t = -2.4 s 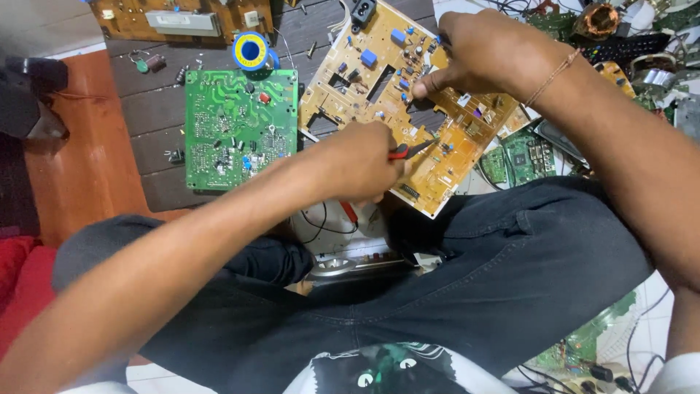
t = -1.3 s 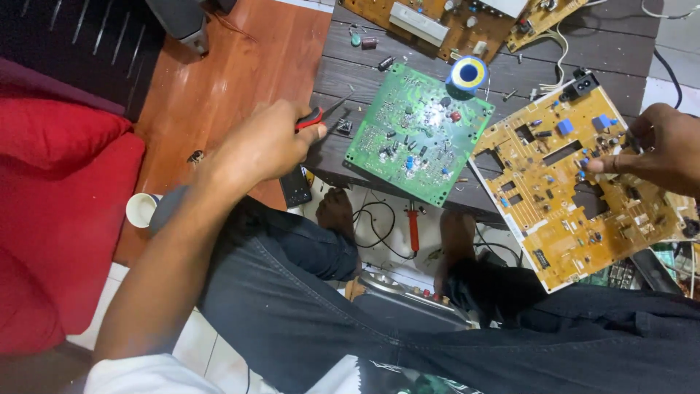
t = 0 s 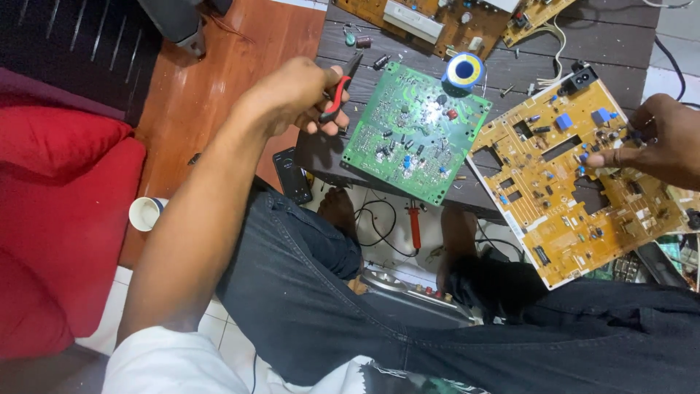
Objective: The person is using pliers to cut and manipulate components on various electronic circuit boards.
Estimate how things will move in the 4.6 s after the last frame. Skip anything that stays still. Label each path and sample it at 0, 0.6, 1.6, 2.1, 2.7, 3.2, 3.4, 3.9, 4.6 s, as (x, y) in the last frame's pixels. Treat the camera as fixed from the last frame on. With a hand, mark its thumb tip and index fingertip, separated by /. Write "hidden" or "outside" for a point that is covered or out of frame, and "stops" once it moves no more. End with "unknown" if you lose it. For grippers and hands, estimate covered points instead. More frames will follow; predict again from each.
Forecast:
red-handled needle-nose pliers: (341, 88) (347, 92) (491, 261) (498, 262) (508, 254) (514, 240) (516, 237) (517, 227) (521, 231)
yellow circuit board with cutouts and blue components: (581, 178) (572, 174) (565, 186) (557, 184) (560, 182) (557, 180) stops
left hand: (336, 71)/(341, 102) (342, 75)/(343, 110) (491, 277)/(502, 272) (498, 277)/(496, 280) (511, 269)/(501, 272) (506, 250)/(488, 258) (507, 244)/(488, 250) (507, 235)/(493, 224) (493, 240)/(500, 226)
right hand: (593, 163)/(639, 132) (589, 158)/(638, 122) (578, 164)/(627, 139) (572, 160)/(627, 143) (581, 148)/(622, 148) (575, 145)/(617, 141) (576, 142)/(620, 139) (565, 147)/(625, 136) (558, 200)/(613, 127)

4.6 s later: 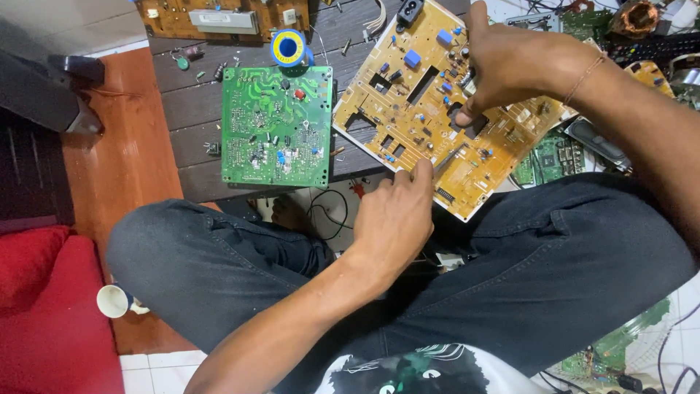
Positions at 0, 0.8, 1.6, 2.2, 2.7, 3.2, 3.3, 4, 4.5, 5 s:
red-handled needle-nose pliers: (435, 175) (436, 174) (436, 170) (441, 168) (444, 167) (439, 164) (438, 164) (431, 160) (437, 160) (444, 164)
left hand: (415, 194)/(414, 179) (434, 181)/(423, 180) (434, 179)/(423, 187) (450, 169)/(439, 160) (433, 180)/(422, 168) (458, 152)/(447, 146) (443, 160)/(441, 157) (416, 173)/(406, 153) (408, 169)/(409, 152) (429, 180)/(422, 176)
right hand: (467, 127)/(485, 32) (472, 120)/(484, 16) (469, 119)/(483, 11) (473, 117)/(479, 13) (468, 122)/(477, 22) (479, 110)/(483, 28) (477, 113)/(485, 22) (462, 124)/(472, 23) stops

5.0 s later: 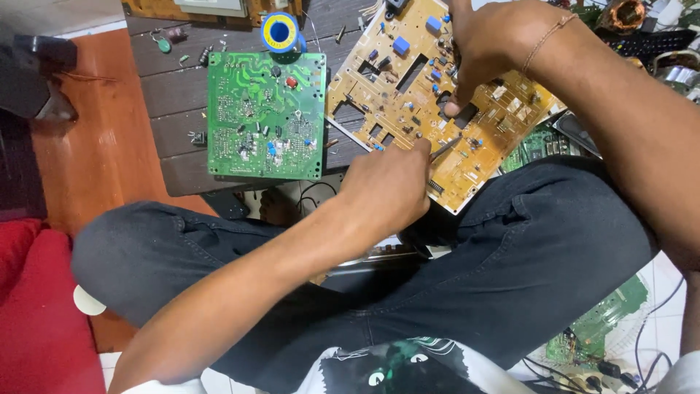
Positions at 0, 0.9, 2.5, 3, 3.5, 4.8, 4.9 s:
red-handled needle-nose pliers: (434, 155) (433, 150) (432, 162) (435, 163) (441, 165) (411, 160) (411, 157)
left hand: (419, 172)/(412, 168) (414, 163)/(403, 154) (441, 155)/(439, 177) (440, 150)/(442, 169) (443, 145)/(447, 170) (416, 168)/(416, 175) (419, 169)/(417, 174)

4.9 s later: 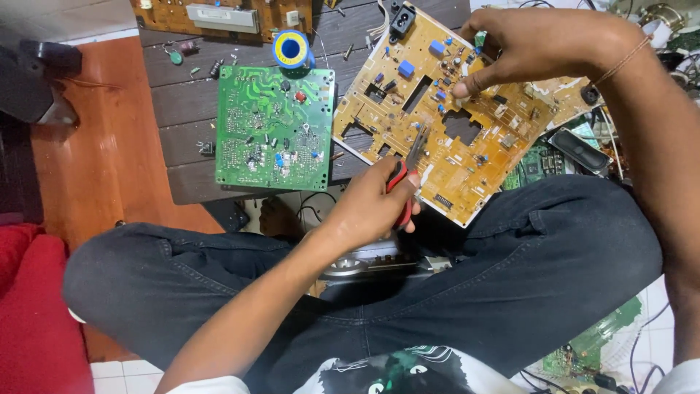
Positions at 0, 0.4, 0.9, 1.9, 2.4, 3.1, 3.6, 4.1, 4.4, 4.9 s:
red-handled needle-nose pliers: (408, 169) (399, 157) (406, 142) (405, 152) (387, 154) (363, 128) (366, 135) (377, 134) stops
yellow circuit board with cutouts and blue components: (452, 114) (448, 117) (449, 118) (447, 114) (450, 113) (465, 109) (456, 113) stops
left hand: (415, 180)/(413, 184) (396, 166)/(385, 171) (385, 161)/(383, 143) (397, 162)/(384, 157) (384, 161)/(372, 166) (363, 141)/(353, 141) (368, 141)/(369, 150) (377, 139)/(388, 156) stops
right hand: (461, 99)/(474, 46) (457, 99)/(476, 59) (453, 95)/(480, 51) (457, 94)/(478, 57) (470, 61)/(482, 52) (475, 52)/(486, 33) (405, 73)/(402, 66) (397, 86)/(402, 77) stops

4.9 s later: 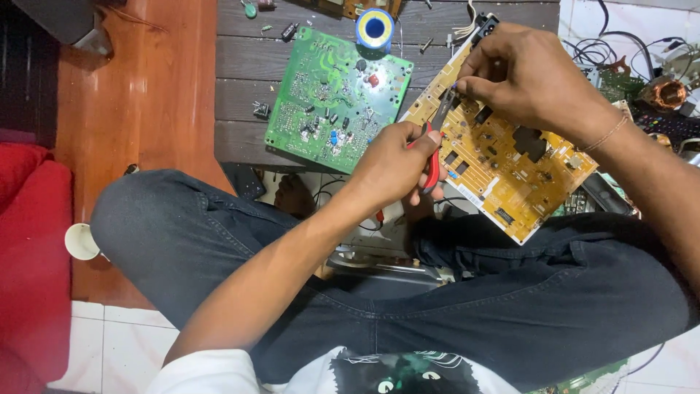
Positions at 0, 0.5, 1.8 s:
red-handled needle-nose pliers: (433, 131) (422, 122) (436, 102)
left hand: (434, 137)/(436, 155) (425, 134)/(422, 144) (435, 118)/(426, 125)
right hand: (465, 86)/(475, 82) (466, 83)/(474, 80) (475, 74)/(480, 71)

